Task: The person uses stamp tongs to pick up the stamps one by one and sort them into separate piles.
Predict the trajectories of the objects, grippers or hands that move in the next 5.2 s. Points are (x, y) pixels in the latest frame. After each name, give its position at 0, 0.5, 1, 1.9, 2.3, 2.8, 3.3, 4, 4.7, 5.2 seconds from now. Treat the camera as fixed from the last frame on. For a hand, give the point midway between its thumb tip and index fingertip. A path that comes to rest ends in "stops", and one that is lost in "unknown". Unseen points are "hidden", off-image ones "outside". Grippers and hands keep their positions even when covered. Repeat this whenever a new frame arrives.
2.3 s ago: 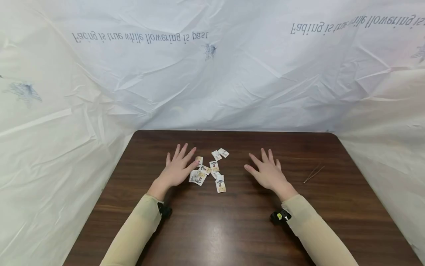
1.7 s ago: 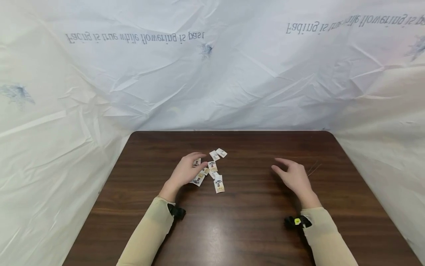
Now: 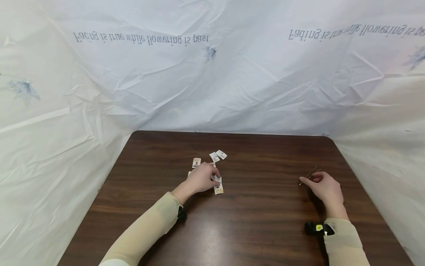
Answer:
metal stamp tongs: (309, 176) (310, 176) (308, 176) (268, 178) (250, 198) (243, 201) (236, 203) (234, 202) stops
right hand: (313, 178) (315, 178) (314, 179) (273, 183) (249, 200) (242, 206) (240, 210) (237, 211) stops

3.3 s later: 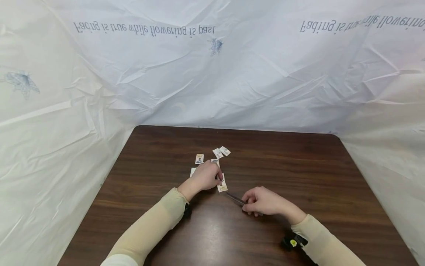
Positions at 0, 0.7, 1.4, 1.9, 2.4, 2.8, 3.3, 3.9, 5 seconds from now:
metal stamp tongs: (241, 202) (238, 202) (234, 201) (235, 201) (235, 197) (233, 196) (232, 196) (234, 195) (239, 193)
right hand: (244, 209) (241, 210) (239, 209) (239, 208) (240, 206) (235, 202) (235, 202) (238, 202) (243, 201)

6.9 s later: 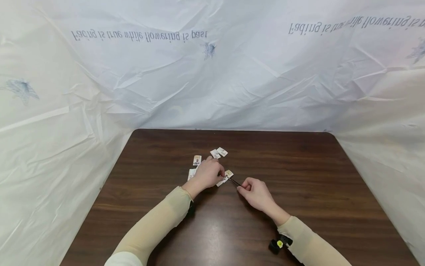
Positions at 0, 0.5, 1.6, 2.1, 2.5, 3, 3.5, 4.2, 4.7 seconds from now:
metal stamp tongs: (238, 185) (237, 184) (240, 182) (238, 181) (238, 180) (247, 171) (284, 165) (292, 161) (290, 161)
orange and white portrait stamp: (228, 175) (226, 174) (229, 173) (228, 172) (228, 171) (235, 162) (269, 157) (279, 153) (275, 157)
left hand: (225, 179) (224, 179) (227, 175) (228, 176) (227, 175) (218, 169) (214, 171) stops
right hand: (242, 191) (241, 191) (244, 188) (243, 187) (243, 187) (254, 178) (292, 169) (299, 165) (299, 166)

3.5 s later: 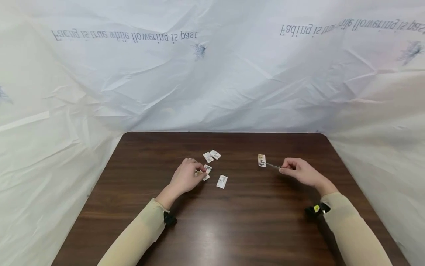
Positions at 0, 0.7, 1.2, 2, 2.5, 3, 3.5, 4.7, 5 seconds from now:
metal stamp tongs: (277, 168) (285, 163) (283, 163) (278, 161) (257, 162) (229, 170) (216, 178) (210, 180) (209, 178)
orange and white portrait stamp: (262, 160) (272, 155) (268, 160) stops
left hand: (206, 175) (205, 176) (206, 178) (199, 176) (195, 173) stops
right hand: (285, 172) (292, 167) (292, 168) (283, 163) (261, 164) (232, 170) (219, 180) (212, 183) (210, 181)

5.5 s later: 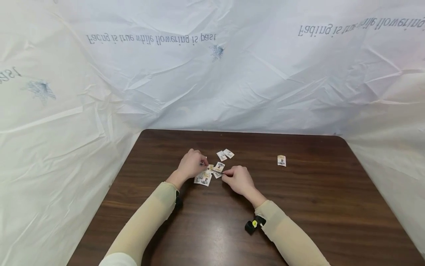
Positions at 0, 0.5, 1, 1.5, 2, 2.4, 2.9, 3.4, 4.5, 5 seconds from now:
metal stamp tongs: (222, 174) (222, 171) (221, 172) (221, 171) (220, 171) (219, 171) (219, 172) (220, 171) (228, 171) (245, 174)
orange and white portrait stamp: (212, 168) (212, 168) (211, 167) (212, 166) (212, 165) (211, 166) (211, 166) (211, 166) (218, 164) (234, 166)
left hand: (208, 169) (208, 169) (208, 169) (209, 169) (209, 168) (209, 169) (209, 169) (209, 169) (200, 164) (201, 165)
right hand: (224, 176) (225, 174) (223, 174) (222, 174) (221, 174) (220, 175) (221, 176) (220, 175) (230, 175) (249, 177)

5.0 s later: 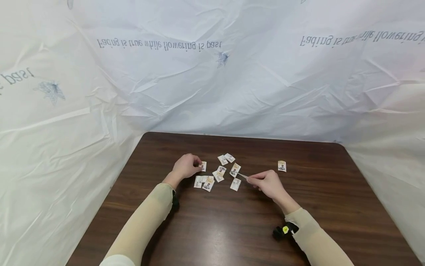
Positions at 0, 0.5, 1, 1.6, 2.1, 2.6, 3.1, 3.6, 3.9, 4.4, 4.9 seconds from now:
metal stamp tongs: (246, 177) (271, 178) (296, 177) (306, 176) (304, 175) (305, 175) (307, 178) (309, 177) (304, 177) (284, 176) (263, 174)
orange and white portrait stamp: (235, 170) (259, 170) (283, 170) (292, 170) stops
right hand: (250, 181) (275, 181) (301, 181) (311, 180) (309, 178) (310, 179) (314, 181) (314, 181) (307, 179) (288, 177) (265, 176)

